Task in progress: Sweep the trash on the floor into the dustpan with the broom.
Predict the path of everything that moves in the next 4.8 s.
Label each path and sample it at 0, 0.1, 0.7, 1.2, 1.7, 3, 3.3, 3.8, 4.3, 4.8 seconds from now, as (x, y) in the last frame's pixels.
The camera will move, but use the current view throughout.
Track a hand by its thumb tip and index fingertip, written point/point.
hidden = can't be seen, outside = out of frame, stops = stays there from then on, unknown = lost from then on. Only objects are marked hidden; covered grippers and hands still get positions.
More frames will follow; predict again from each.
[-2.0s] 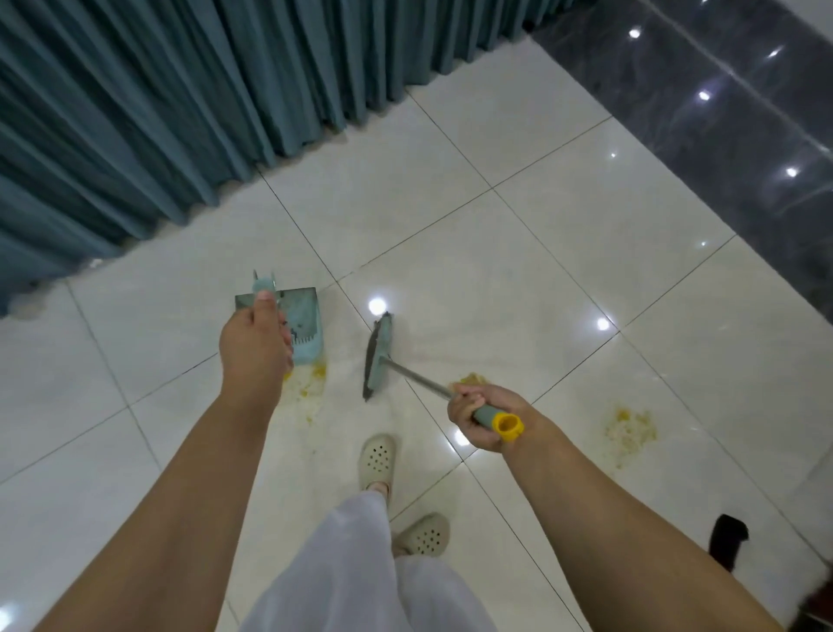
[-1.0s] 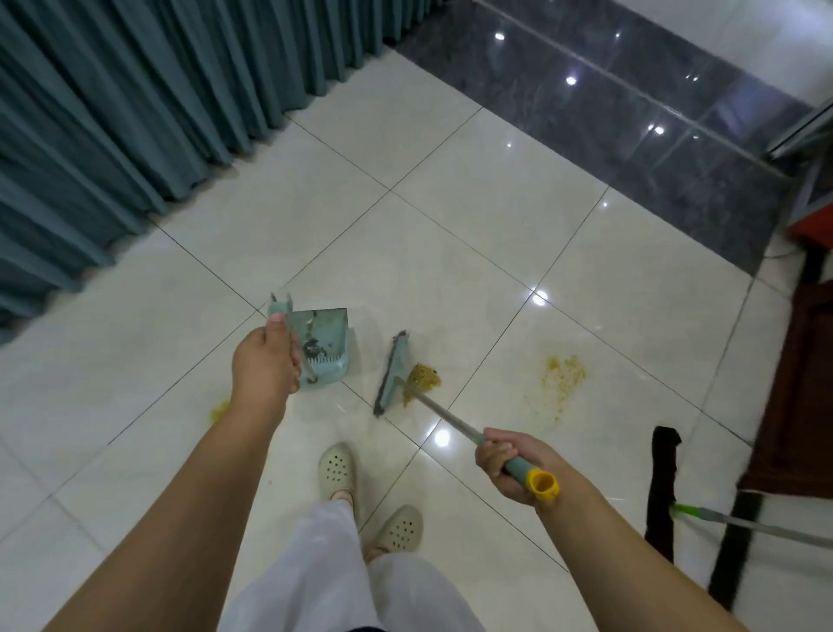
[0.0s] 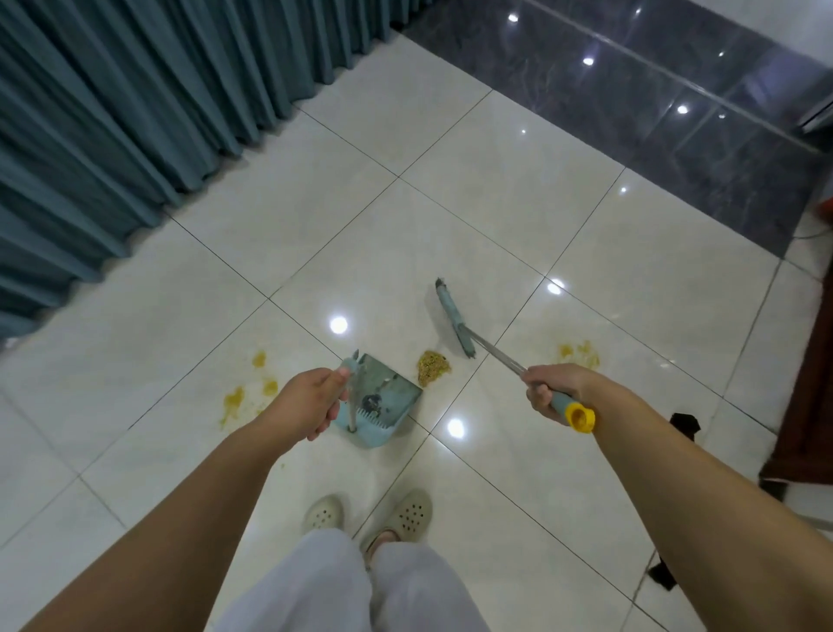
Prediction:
teal broom with yellow handle tip: (502, 357) (498, 357) (478, 353) (474, 359) (444, 418) (414, 476) (436, 475) (373, 512) (394, 494) (355, 551)
teal long-handled dustpan: (377, 399) (382, 397) (365, 376) (362, 403) (360, 411) (290, 473) (279, 483) (260, 490) (243, 505) (224, 525)
clump of yellow food scraps: (432, 366) (432, 366) (432, 366) (432, 366) (399, 379) (290, 465) (279, 473) (265, 479) (246, 498) (228, 514)
left hand: (346, 365)/(346, 399) (347, 366)/(348, 400) (324, 350)/(322, 387) (332, 374)/(329, 409) (339, 398)/(327, 430) (272, 441)/(244, 480) (257, 440)/(234, 483) (251, 439)/(223, 481) (224, 460)/(197, 501) (218, 467)/(193, 512)
right hand: (521, 381)/(529, 383) (516, 383)/(523, 387) (494, 378)/(500, 386) (491, 382)/(496, 396) (468, 457)/(470, 466) (446, 522)/(444, 518) (465, 530)/(467, 541) (407, 552)/(410, 561) (423, 532)/(427, 545) (397, 614)/(401, 597)

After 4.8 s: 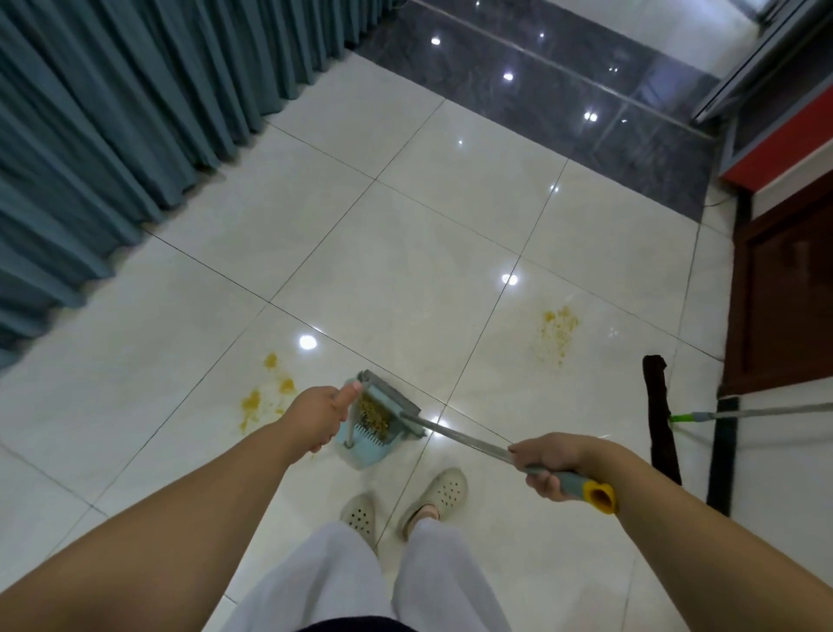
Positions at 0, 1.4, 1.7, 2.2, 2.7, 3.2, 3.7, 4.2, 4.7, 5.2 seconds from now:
teal broom with yellow handle tip: (469, 440) (557, 435) (577, 390) (550, 365) (499, 432) (523, 454) (501, 476) (498, 457) (497, 519) (497, 496)
teal long-handled dustpan: (372, 424) (476, 493) (483, 497) (449, 482) (435, 489) (435, 510) (426, 523) (414, 567) (413, 591) outside
clump of yellow food scraps: (374, 414) (481, 490) (490, 495) (454, 476) (441, 489) (442, 513) (433, 525) (422, 580) (422, 602) outside
left hand: (359, 378)/(343, 418) (419, 462)/(420, 511) (419, 480)/(425, 531) (390, 495)/(395, 541) (384, 489)/(388, 537) (387, 495)/(390, 544) (384, 497)/(389, 544) (379, 567)/(385, 621) (371, 584)/outside outside
right hand: (522, 469)/(513, 468) (587, 450)/(598, 454) (593, 406)/(607, 411) (559, 369)/(565, 373) (531, 453)/(528, 456) (572, 459)/(558, 457) (542, 479)/(535, 480) (529, 468)/(528, 467) (545, 515)/(541, 513) (523, 508)/(532, 511)

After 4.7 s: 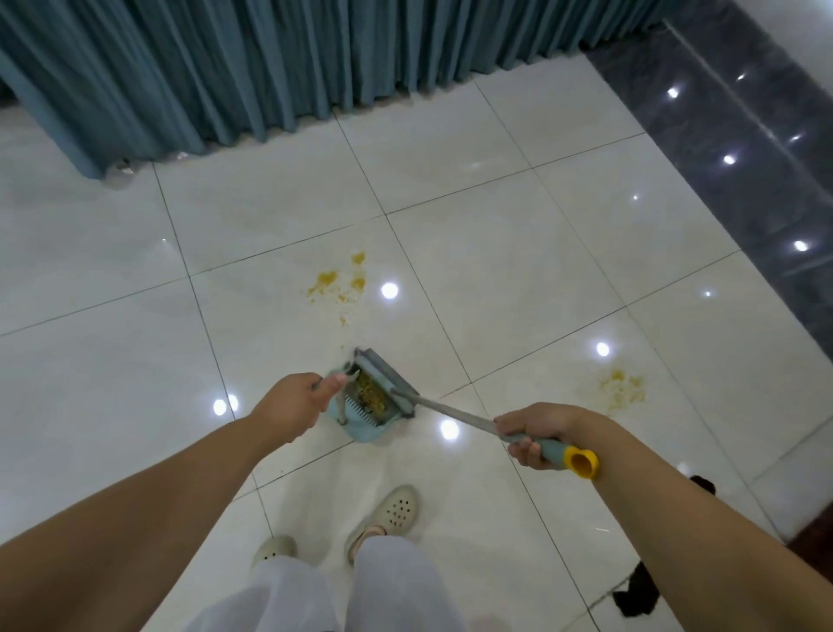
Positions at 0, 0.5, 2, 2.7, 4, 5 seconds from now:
teal broom with yellow handle tip: (461, 416) (472, 404) (285, 572) (335, 618) outside outside
teal long-handled dustpan: (367, 399) (350, 421) (158, 558) outside outside outside
clump of yellow food scraps: (371, 394) (353, 417) (165, 555) outside outside outside
left hand: (343, 368)/(323, 408) (312, 396)/(288, 437) (138, 500)/(110, 543) outside outside outside
right hand: (503, 437)/(500, 437) (487, 428)/(493, 435) (321, 616)/(326, 616) outside outside outside

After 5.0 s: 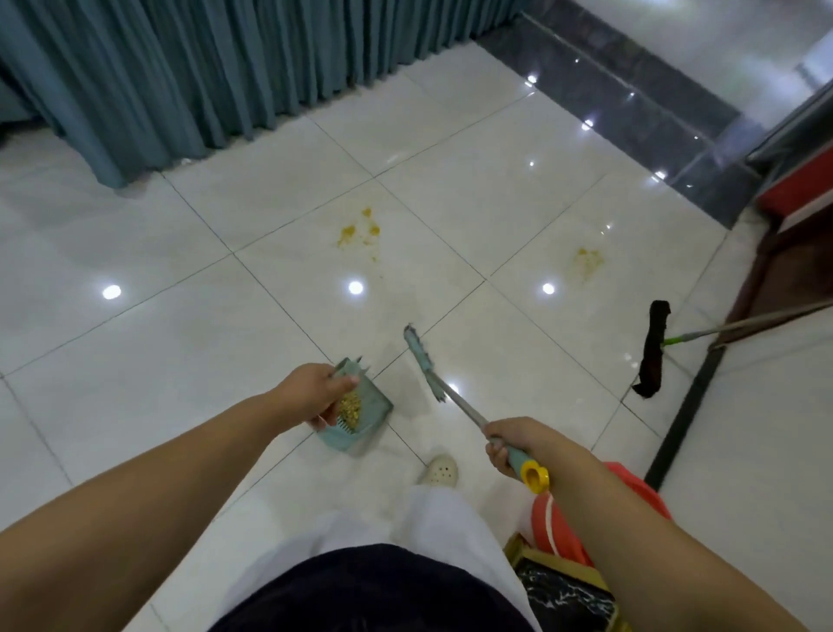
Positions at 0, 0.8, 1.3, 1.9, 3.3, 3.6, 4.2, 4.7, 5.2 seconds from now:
teal broom with yellow handle tip: (466, 408) (612, 331) (655, 307) (599, 287) (642, 362) (594, 315) (567, 240) (558, 248) (559, 249)
teal long-handled dustpan: (354, 409) (546, 262) (585, 215) (604, 196) (622, 227) (596, 209) (560, 180) (561, 179) (555, 172)
clump of yellow food scraps: (350, 408) (547, 261) (586, 215) (606, 195) (625, 228) (597, 209) (562, 179) (561, 178) (555, 172)
left hand: (359, 377)/(342, 399) (541, 239)/(523, 253) (587, 197)/(564, 205) (609, 175)/(587, 184) (619, 194)/(596, 206) (593, 182)/(571, 187) (563, 162)/(541, 162) (573, 169)/(549, 167) (567, 159)/(545, 156)
right hand: (479, 436)/(486, 444) (614, 349)/(620, 351) (652, 321)/(653, 322) (595, 302)/(594, 300) (633, 373)/(635, 371) (581, 322)/(584, 318) (557, 249)/(560, 244) (547, 256)/(546, 256) (556, 255)/(548, 261)

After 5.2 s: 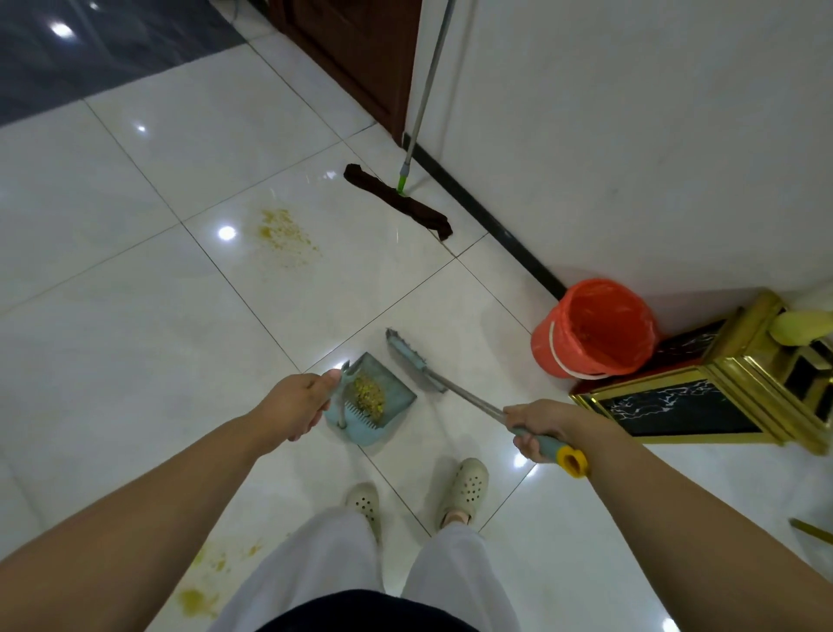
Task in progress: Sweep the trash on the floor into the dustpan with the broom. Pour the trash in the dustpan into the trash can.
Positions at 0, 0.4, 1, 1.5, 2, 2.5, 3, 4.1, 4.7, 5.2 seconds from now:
teal broom with yellow handle tip: (476, 401) (451, 428) (431, 407) (477, 434) (700, 459) outside outside outside outside outside
teal long-handled dustpan: (368, 399) (356, 417) (331, 419) (346, 456) (553, 413) outside outside (807, 422) (810, 419) (809, 435)
clump of yellow food scraps: (368, 397) (360, 413) (330, 416) (344, 453) (551, 413) outside outside hidden hidden hidden
left hand: (340, 367)/(325, 407) (330, 382)/(312, 422) (297, 394)/(288, 437) (335, 385)/(327, 435) (536, 381)/(504, 422) (775, 454)/(718, 459) (813, 524)/(765, 497) (654, 510)/(639, 472) (702, 521)/(679, 478) outside/(761, 407)
right hand: (508, 423)/(499, 425) (491, 448)/(489, 444) (454, 425)/(460, 431) (513, 463)/(521, 472) (742, 521)/(738, 532) outside outside outside outside outside

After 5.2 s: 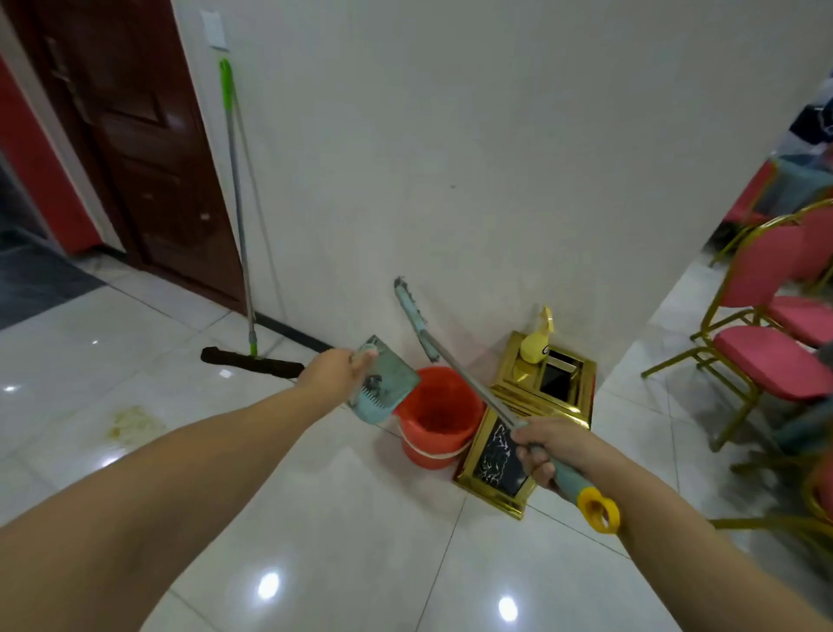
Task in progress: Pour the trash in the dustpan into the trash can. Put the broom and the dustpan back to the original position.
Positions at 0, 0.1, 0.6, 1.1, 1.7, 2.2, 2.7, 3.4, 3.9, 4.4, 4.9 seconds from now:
teal broom with yellow handle tip: (482, 391) (470, 387) (358, 361) (273, 320) (266, 324) (280, 321) (291, 318) (289, 262) (341, 249) (376, 239) (388, 233)
teal long-handled dustpan: (379, 381) (357, 394) (276, 425) (260, 388) (261, 379) (274, 374) (272, 360) (270, 325) (309, 293) (349, 274) (354, 264)
left hand: (374, 345)/(354, 376) (339, 334)/(332, 375) (240, 368)/(254, 401) (240, 361)/(253, 379) (272, 371)/(294, 387) (304, 370)/(311, 386) (315, 371)/(316, 378) (313, 316)/(318, 326) (351, 284)/(354, 283) (379, 268)/(385, 266) (386, 249)/(390, 253)
right hand: (510, 443)/(516, 438) (495, 429)/(503, 426) (390, 379)/(385, 373) (298, 323)/(293, 321) (285, 321)/(286, 327) (289, 322)/(289, 326) (302, 311)/(304, 330) (293, 267)/(288, 252) (343, 245)/(346, 245) (375, 233)/(379, 240) (389, 231)/(389, 225)

